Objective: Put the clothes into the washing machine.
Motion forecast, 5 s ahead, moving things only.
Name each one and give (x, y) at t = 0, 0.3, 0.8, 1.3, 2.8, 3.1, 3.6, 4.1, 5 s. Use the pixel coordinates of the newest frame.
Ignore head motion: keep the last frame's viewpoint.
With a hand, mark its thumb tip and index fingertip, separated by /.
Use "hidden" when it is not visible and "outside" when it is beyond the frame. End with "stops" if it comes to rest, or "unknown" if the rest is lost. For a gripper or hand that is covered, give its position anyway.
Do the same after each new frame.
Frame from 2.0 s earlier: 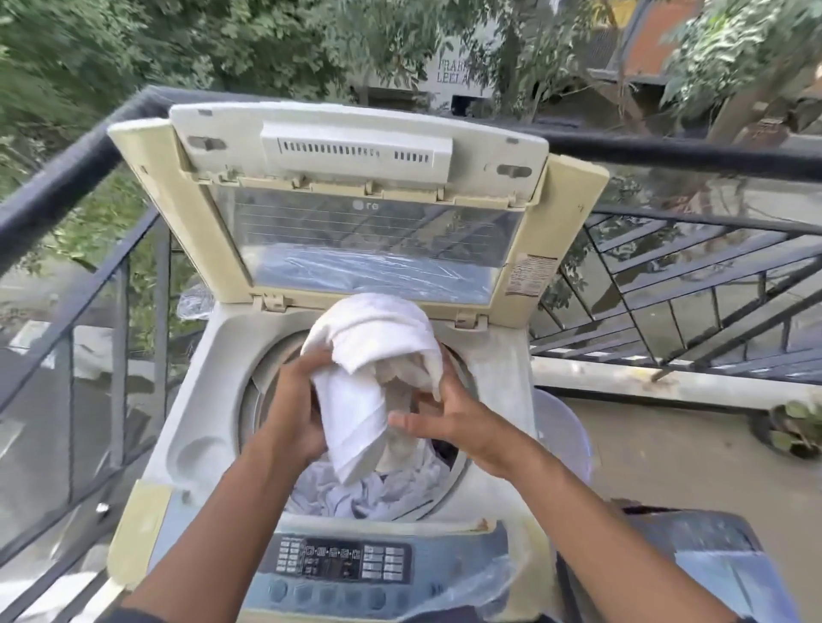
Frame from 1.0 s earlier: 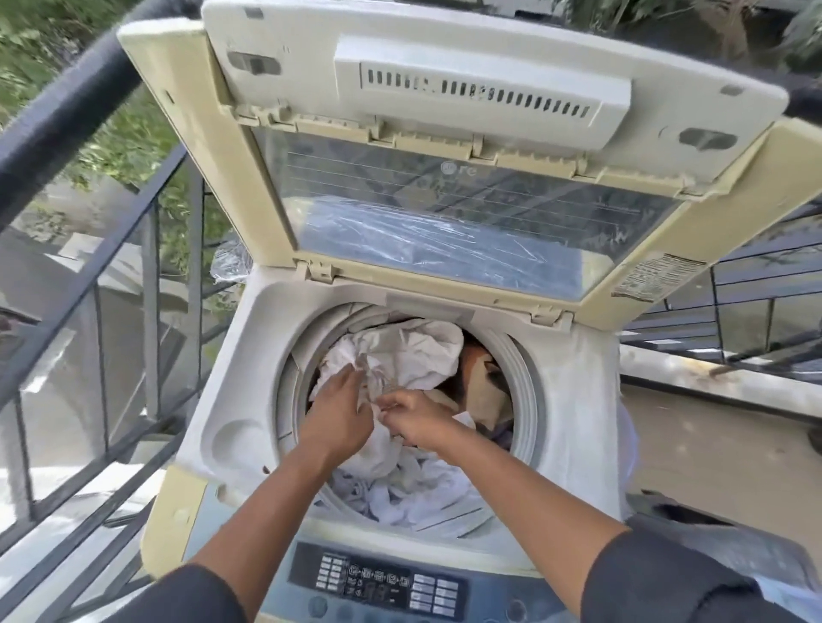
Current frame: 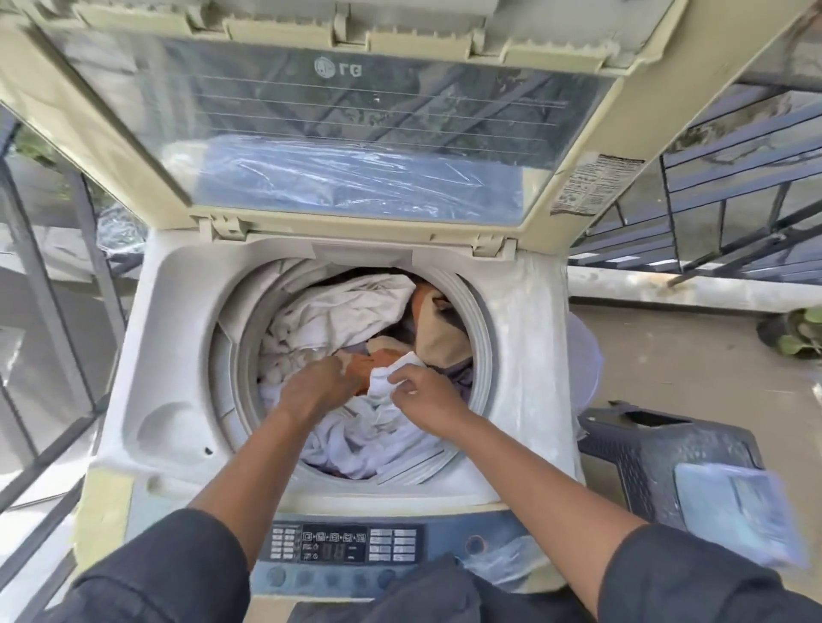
white cloth: hidden (541, 361) (541, 361) (541, 361) (619, 318) (670, 309) (756, 317) (757, 305) outside
crumpled bluish-white garment: (366, 430) (389, 428) (382, 411) stops
left hand: (359, 373)/(342, 369) (418, 361)/(416, 355) (624, 324)/(626, 320) (606, 353)/(605, 358) (640, 362)/(608, 341) (647, 322)/(630, 324) outside (675, 248)/(665, 245) outside/(603, 37)
right hand: (395, 393)/(386, 382) (443, 358)/(430, 345) (663, 340)/(652, 327) (615, 362)/(605, 358) (621, 331)/(618, 336) (686, 333)/(685, 344) (714, 336)/(728, 336) outside/(785, 270) unknown

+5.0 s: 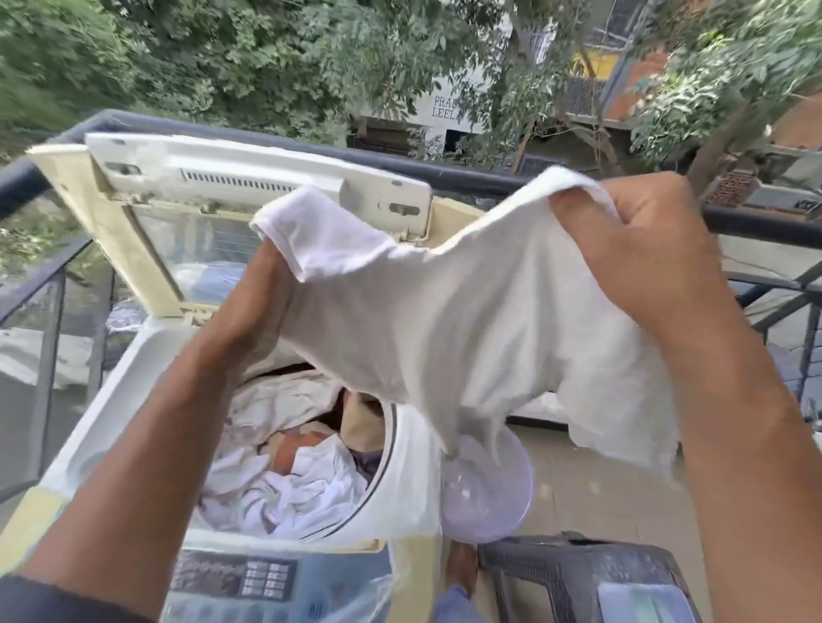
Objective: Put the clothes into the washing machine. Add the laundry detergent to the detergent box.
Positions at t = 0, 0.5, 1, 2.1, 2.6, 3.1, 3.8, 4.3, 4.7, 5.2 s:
white cloth: (475, 315) (274, 316) (210, 269) (290, 450) (344, 422) (350, 433) (349, 463) stops
left hand: (299, 211)/(353, 231) (184, 170)/(232, 205) (183, 137)/(181, 162) (278, 446)/(287, 438) (312, 470)/(334, 453) (294, 416)/(303, 416) (266, 334)/(291, 348) (274, 337)/(290, 354) (279, 332)/(295, 355) (273, 352)/(286, 371)
right hand: (550, 184)/(614, 241) (296, 189)/(416, 243) (213, 386)/(262, 327) (315, 403)/(324, 371) (341, 465)/(340, 448) (335, 456)/(343, 451) (328, 352)/(321, 353) (325, 345)/(319, 352) (325, 341)/(316, 354) (323, 361)/(316, 373)

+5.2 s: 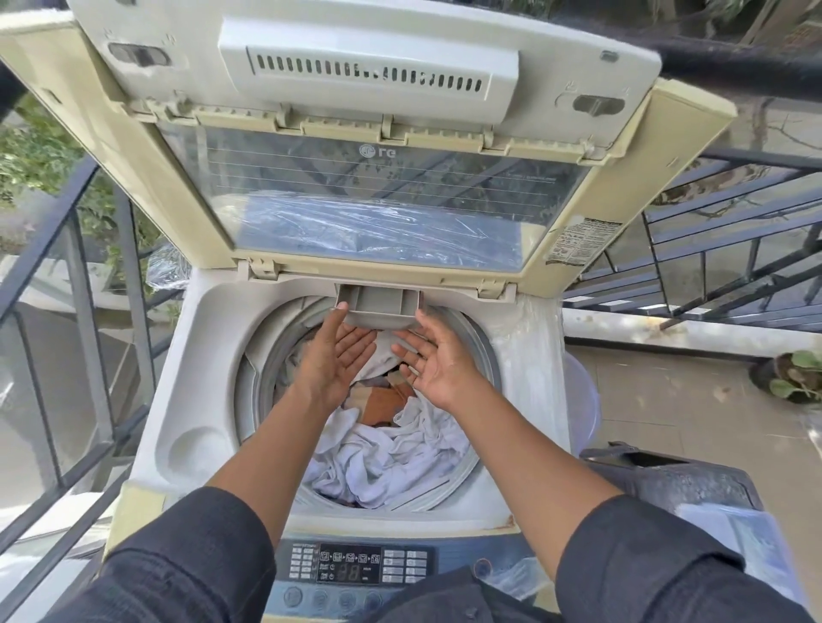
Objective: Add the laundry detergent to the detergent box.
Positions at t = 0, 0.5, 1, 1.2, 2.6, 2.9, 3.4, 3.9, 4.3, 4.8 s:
clear plastic detergent tub: (745, 542) (745, 542) (745, 542) (745, 542) (751, 542) (733, 537) (736, 526) (720, 458) (699, 423) (511, 406)
small green scoop: hidden hidden hidden hidden (716, 547) (716, 547) (716, 547) (716, 547) (716, 547) (582, 461)
left hand: (351, 307)/(361, 325) (351, 321)/(362, 337) (385, 358)/(394, 368) (421, 365)/(430, 372) (790, 548)/(760, 528) (759, 542)/(731, 511) (773, 513)/(753, 514) (773, 457)/(707, 428) (697, 410)/(637, 357) (477, 427)/(448, 387)
right hand: (413, 315)/(406, 329) (410, 329)/(404, 337) (447, 344)/(436, 354) (486, 352)/(472, 360) (766, 573)/(821, 572) (737, 570)/(806, 566) (743, 566)/(798, 559) (771, 539)/outside outside (480, 446)/(451, 428)

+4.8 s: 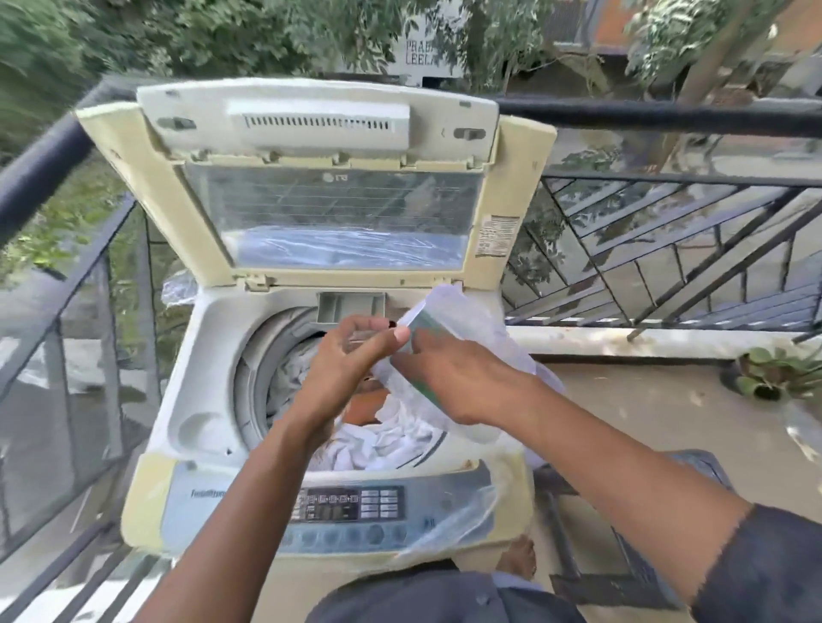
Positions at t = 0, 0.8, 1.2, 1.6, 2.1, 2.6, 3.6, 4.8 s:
clear plastic detergent tub: (450, 353) (373, 369) (378, 390) (364, 392) (312, 383) (275, 366) (261, 363) (285, 360)
small green scoop: (555, 451) (401, 373) (369, 400) (340, 383) (329, 365) (313, 368) (352, 391) (353, 394)
left hand: (405, 336)/(395, 332) (349, 345)/(334, 346) (351, 369)/(330, 363) (332, 371)/(318, 374) (270, 349)/(267, 354) (239, 336)/(246, 340) (233, 330)/(221, 324) (239, 339)/(237, 347)
right hand: (425, 381)/(403, 370) (370, 395)/(383, 362) (401, 414)/(385, 386) (375, 377)/(376, 376) (363, 378)/(350, 382) (293, 372)/(263, 376) (325, 374)/(314, 375) (341, 363)/(339, 360)

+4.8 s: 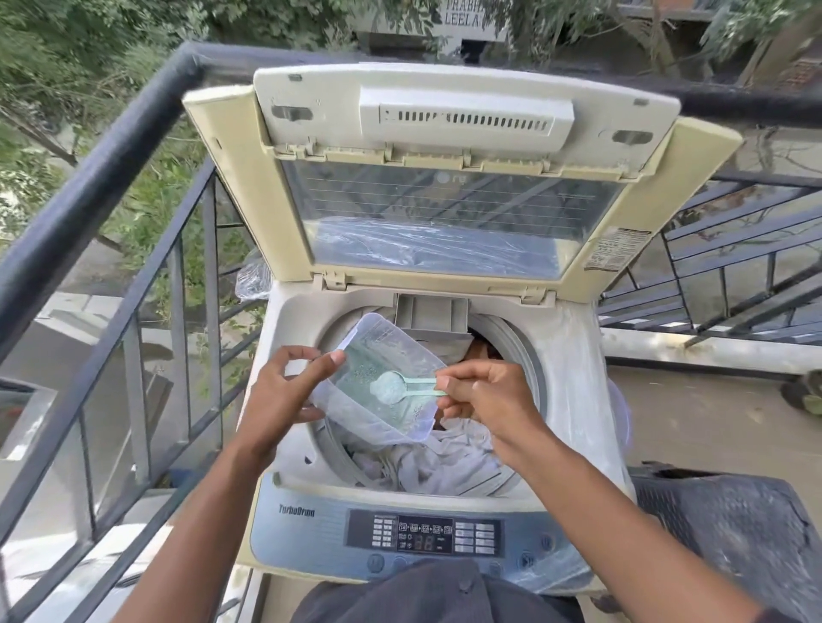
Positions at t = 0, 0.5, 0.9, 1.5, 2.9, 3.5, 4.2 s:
clear plastic detergent tub: (381, 379) (384, 367) (384, 363) (386, 371) (396, 370) (395, 365) (381, 365)
small green scoop: (401, 387) (421, 328) (426, 304) (413, 304) (458, 311) (434, 309) (398, 366)
left hand: (340, 357)/(325, 358) (346, 345)/(334, 355) (345, 344)/(335, 357) (351, 351)/(338, 363) (364, 346)/(349, 359) (361, 343)/(350, 355) (354, 329)/(333, 334)
right hand: (440, 385)/(438, 382) (459, 336)/(460, 333) (455, 310)/(455, 306) (437, 301)/(431, 299) (478, 317)/(470, 315) (469, 319)/(464, 312) (446, 392)/(429, 389)

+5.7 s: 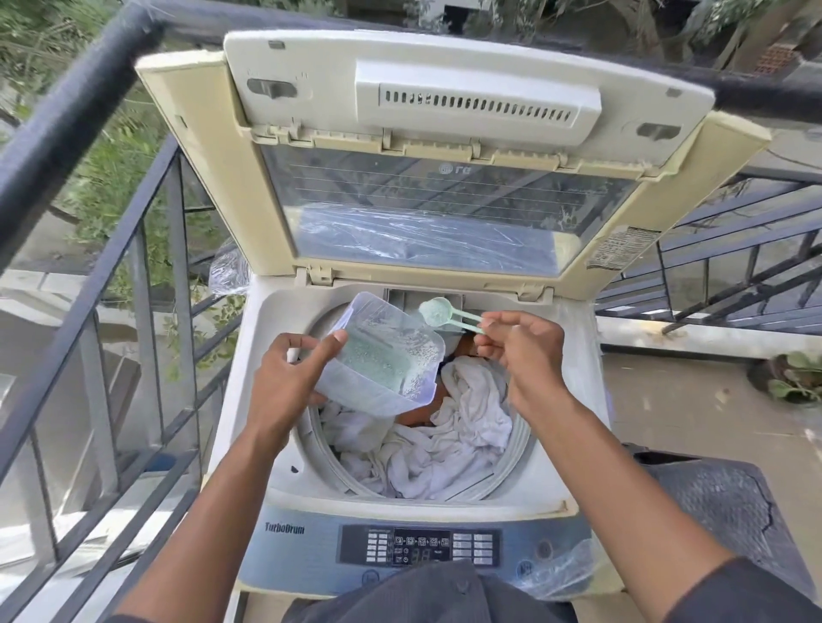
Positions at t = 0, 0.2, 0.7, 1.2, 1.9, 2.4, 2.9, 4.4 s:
clear plastic detergent tub: (379, 355) (376, 353) (375, 353) (370, 356) (367, 367) (380, 384) (401, 392) outside
small green scoop: (446, 315) (454, 301) (462, 306) (441, 307) (424, 301) (386, 405) (411, 408) (411, 408)
left hand: (346, 332)/(323, 348) (342, 329)/(320, 347) (341, 331)/(319, 347) (333, 336)/(314, 352) (331, 345)/(313, 363) (341, 365)/(342, 373) (347, 370)/(351, 370) outside/(809, 493)
right hand: (484, 329)/(483, 324) (491, 315)/(490, 311) (493, 312)/(481, 305) (468, 313)/(456, 307) (461, 309)/(452, 300) (414, 388)/(406, 385) (449, 384)/(470, 346) (810, 546)/outside

